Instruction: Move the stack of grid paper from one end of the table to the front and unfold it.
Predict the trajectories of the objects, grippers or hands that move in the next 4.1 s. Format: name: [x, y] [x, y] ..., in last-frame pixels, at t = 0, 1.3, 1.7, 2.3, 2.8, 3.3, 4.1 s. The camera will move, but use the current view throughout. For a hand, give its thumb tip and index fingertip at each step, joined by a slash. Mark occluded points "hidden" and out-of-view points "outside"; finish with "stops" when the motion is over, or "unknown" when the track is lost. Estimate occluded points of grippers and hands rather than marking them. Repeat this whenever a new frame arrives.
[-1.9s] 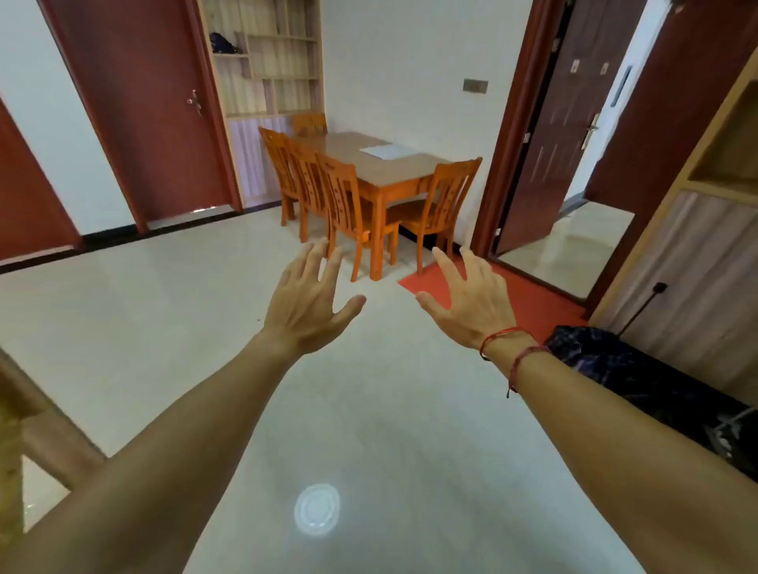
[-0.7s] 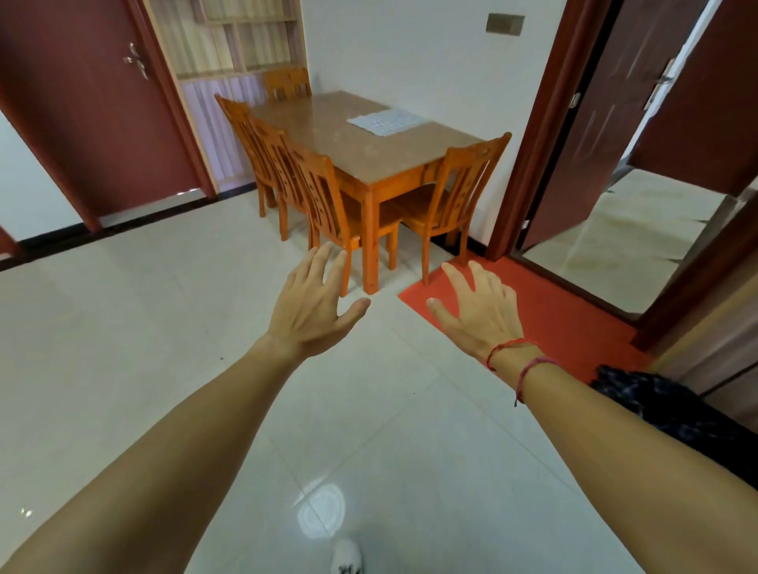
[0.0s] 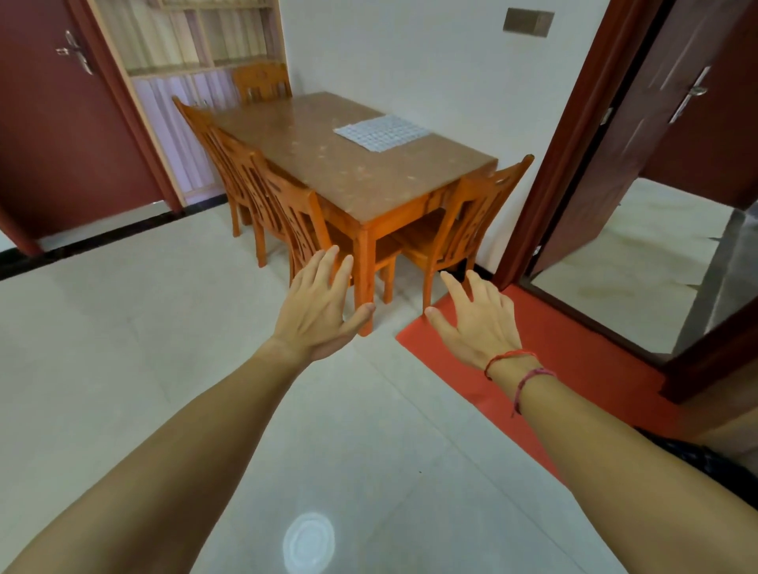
left hand: [372, 299]/[347, 256] [375, 148]/[360, 136] [372, 135]/[361, 123] [382, 119]/[371, 118] [377, 118]/[368, 115] [369, 123]/[361, 120] [371, 140]/[365, 134]
right hand: [432, 316]/[442, 294] [400, 153]/[407, 144] [396, 138]/[404, 131] [409, 132]/[415, 127] [394, 119]/[401, 115] [384, 122]/[390, 118] [380, 141]/[386, 136]

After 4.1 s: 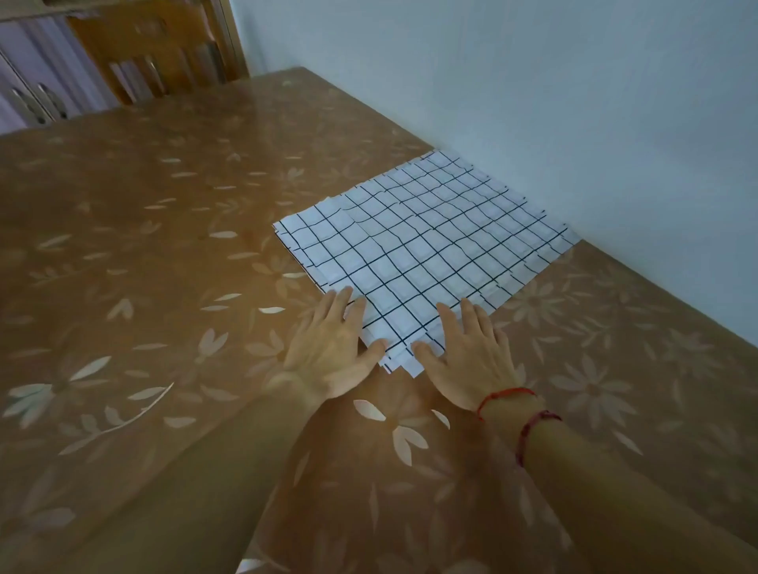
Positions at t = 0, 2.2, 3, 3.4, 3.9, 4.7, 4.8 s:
white grid-patterned sheet: [423, 249] [403, 535] outside outside outside outside outside
left hand: [385, 336]/[363, 289] outside outside outside outside outside outside
right hand: [419, 339]/[441, 299] outside outside outside outside outside outside

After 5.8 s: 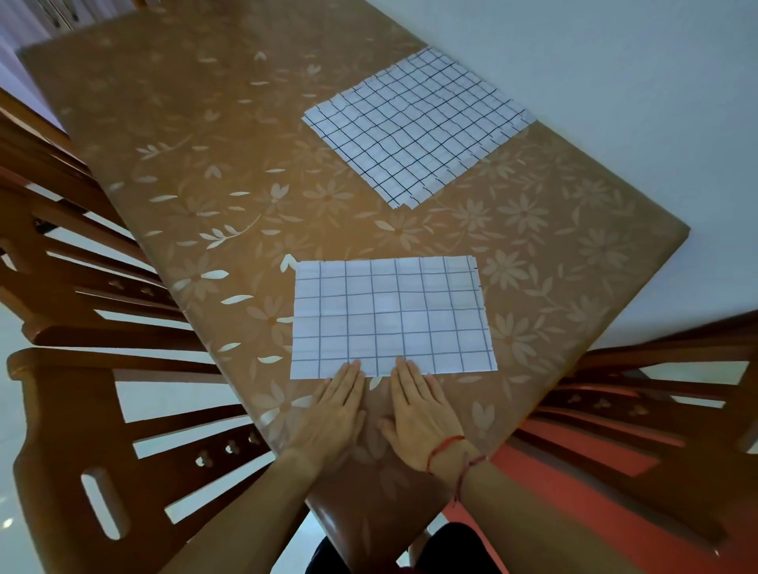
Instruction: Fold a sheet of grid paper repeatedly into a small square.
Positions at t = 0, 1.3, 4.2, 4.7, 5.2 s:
white grid-patterned sheet: [391, 316] [389, 315] hidden [386, 361] [382, 343]
left hand: [359, 412]/[357, 385] [373, 356]/[368, 316] unknown
right hand: [384, 425]/[400, 390] [471, 329]/[486, 326] unknown

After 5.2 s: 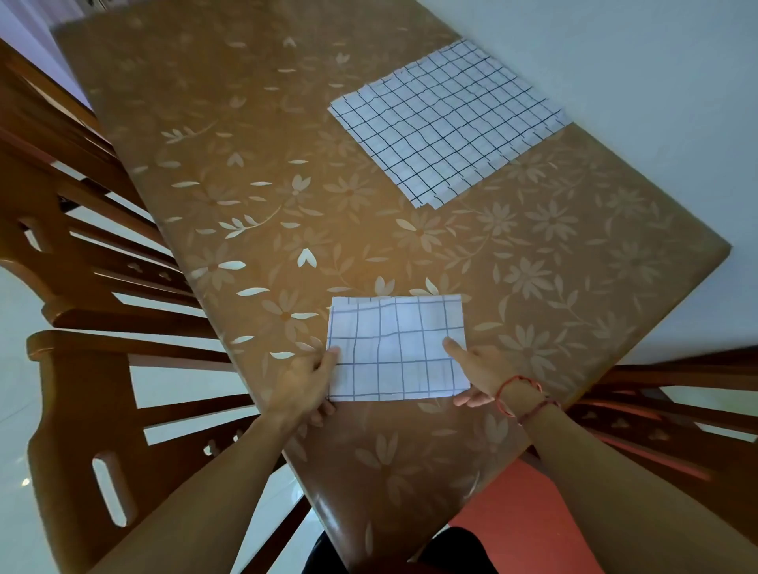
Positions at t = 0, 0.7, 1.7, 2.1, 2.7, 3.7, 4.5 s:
left hand: [336, 346]/[339, 363] [333, 374]/[328, 362] [352, 430]/[347, 395] [350, 431]/[345, 393] [346, 432]/[340, 394] [364, 394]/[367, 364] [376, 396]/[381, 353]
right hand: [443, 339]/[451, 364] [453, 380]/[467, 369] [358, 452]/[366, 398] [358, 448]/[381, 395] [429, 440]/[458, 400] [459, 328]/[449, 336] [452, 346]/[452, 354]

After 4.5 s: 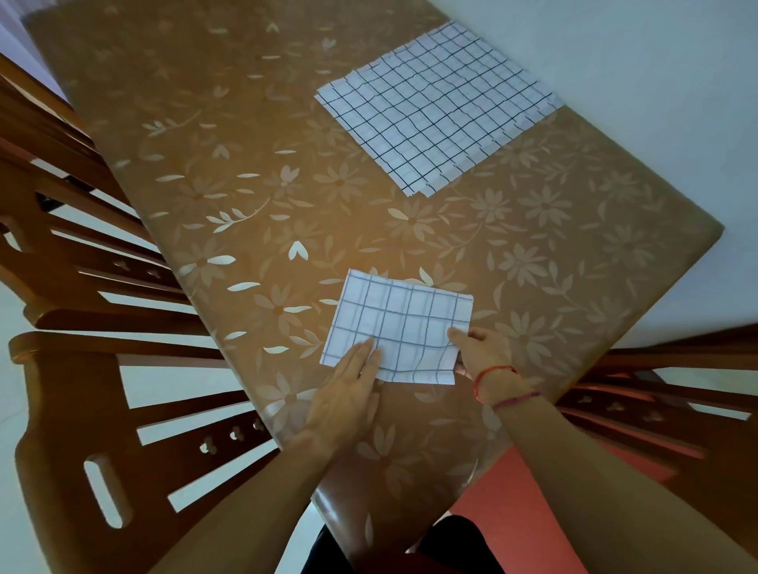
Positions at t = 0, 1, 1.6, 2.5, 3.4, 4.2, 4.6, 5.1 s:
white grid-patterned sheet: [399, 328] [402, 366] [395, 366] [395, 345] stops
left hand: [373, 388]/[376, 344] [338, 455]/[359, 397] [345, 408]/[350, 383] [345, 365]/[337, 341] [345, 355]/[346, 323] stops
right hand: [448, 335]/[448, 343] [446, 413]/[454, 387] [444, 391]/[441, 386] [436, 356]/[449, 328] [352, 360]/[362, 320] [434, 365]/[439, 325] [436, 367]/[434, 317] [427, 351]/[422, 313]

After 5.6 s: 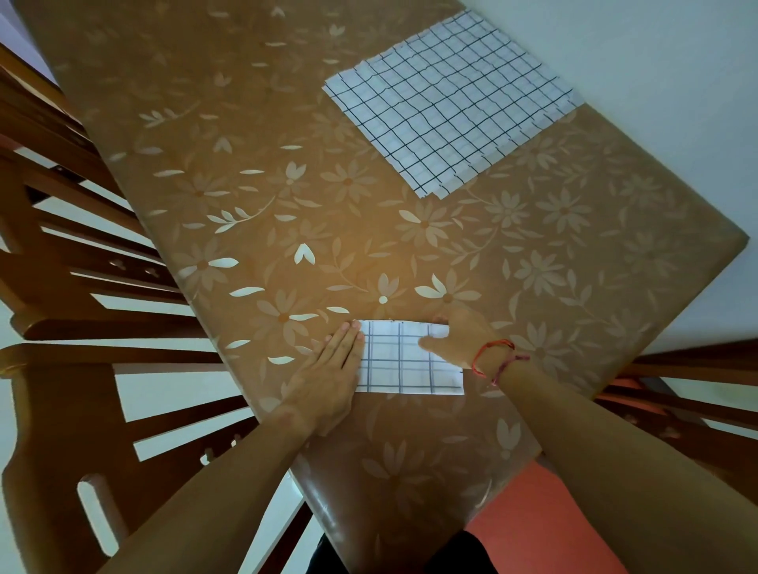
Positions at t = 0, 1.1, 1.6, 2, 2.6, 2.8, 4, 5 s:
white grid-patterned sheet: [404, 356] [410, 369] [408, 392] [407, 377] [404, 366] stops
left hand: [350, 372]/[352, 338] [379, 411]/[382, 382] [374, 430]/[377, 409] [374, 402]/[377, 388] [368, 381]/[363, 351] [371, 378]/[369, 349] [365, 383]/[368, 346] [373, 373]/[380, 330]
right hand: [437, 333]/[447, 337] [433, 392]/[426, 394] [450, 434]/[440, 398] [437, 403]/[435, 378] [429, 373]/[436, 340] [429, 374]/[435, 340] [395, 378]/[396, 341] [431, 383]/[420, 334]

